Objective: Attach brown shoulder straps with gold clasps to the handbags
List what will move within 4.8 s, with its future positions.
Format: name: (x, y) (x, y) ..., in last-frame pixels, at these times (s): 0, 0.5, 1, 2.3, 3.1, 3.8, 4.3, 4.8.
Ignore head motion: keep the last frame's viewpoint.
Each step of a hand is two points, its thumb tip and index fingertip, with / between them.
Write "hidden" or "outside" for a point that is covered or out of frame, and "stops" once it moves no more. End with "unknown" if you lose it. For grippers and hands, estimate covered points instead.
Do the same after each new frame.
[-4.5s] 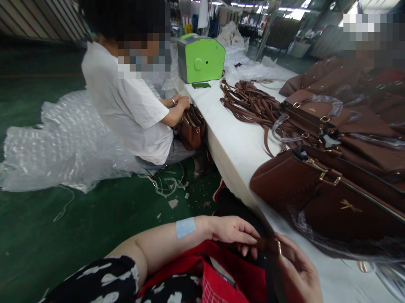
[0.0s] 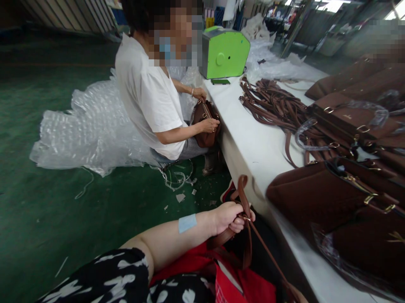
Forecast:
brown shoulder strap with gold clasps: (252, 227) (251, 232) (263, 261) (256, 239) (257, 229) (251, 225) stops
left hand: (250, 206)/(252, 222) (247, 202)/(246, 214) (248, 238)/(255, 238) (246, 223)/(251, 228) (237, 209)/(240, 210) (235, 196)/(228, 202) (229, 196)/(223, 203) (221, 196)/(214, 200)

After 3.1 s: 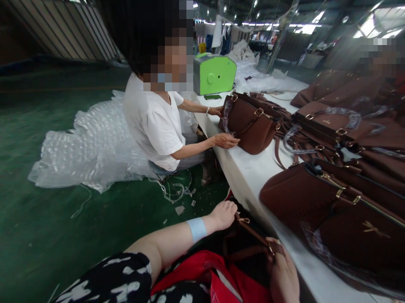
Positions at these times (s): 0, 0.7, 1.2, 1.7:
brown shoulder strap with gold clasps: (254, 235) (248, 230) stops
left hand: (234, 216)/(237, 217) (232, 203)/(225, 210) (226, 204)/(221, 211) (218, 204)/(212, 209)
right hand: (272, 242)/(265, 239) (270, 242)/(263, 239) (276, 243)/(272, 239) (278, 243)/(274, 242)

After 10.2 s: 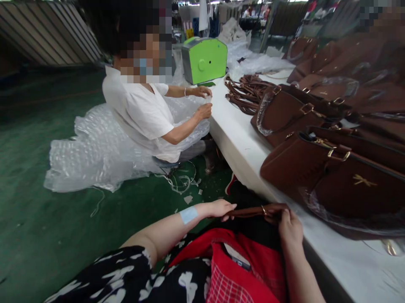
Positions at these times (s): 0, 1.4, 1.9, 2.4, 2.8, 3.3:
brown shoulder strap with gold clasps: (253, 211) hidden (252, 201) (267, 222) (253, 215) (252, 211)

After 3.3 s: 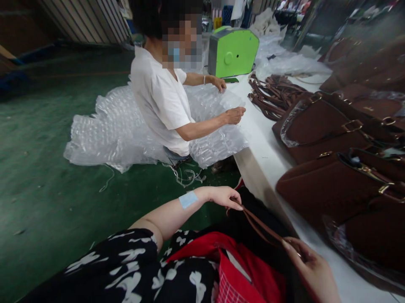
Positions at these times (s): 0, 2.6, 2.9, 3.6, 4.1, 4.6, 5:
brown shoulder strap with gold clasps: (262, 227) (273, 227) (269, 239) (322, 254) outside outside (389, 178)
left hand: (243, 212)/(240, 209) (248, 185)/(239, 191) (253, 216)/(243, 216) (271, 217)/(257, 215) (354, 159)/(347, 159) (346, 150)/(344, 156) (346, 144)/(348, 142)
right hand: (284, 246)/(282, 242) (300, 252)/(295, 243) (297, 262)/(296, 253) outside/(399, 297) outside outside (343, 150)/(332, 150)

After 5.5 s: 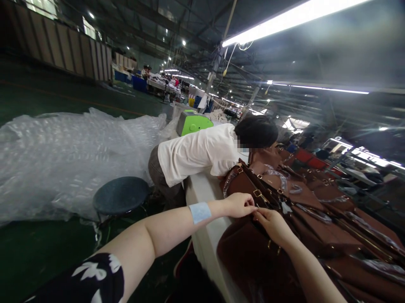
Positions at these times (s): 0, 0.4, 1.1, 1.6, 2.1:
brown shoulder strap with gold clasps: (272, 237) (270, 236) (262, 228) (261, 231) (262, 231)
left hand: (257, 211)/(253, 209) (249, 212)/(252, 213) (244, 216)/(244, 218) (245, 216)/(245, 214) (245, 212)/(244, 214)
right hand: (252, 211)/(253, 221) (250, 214)/(249, 217) (247, 210)/(247, 214) (248, 209)/(246, 210) (248, 210)/(244, 212)

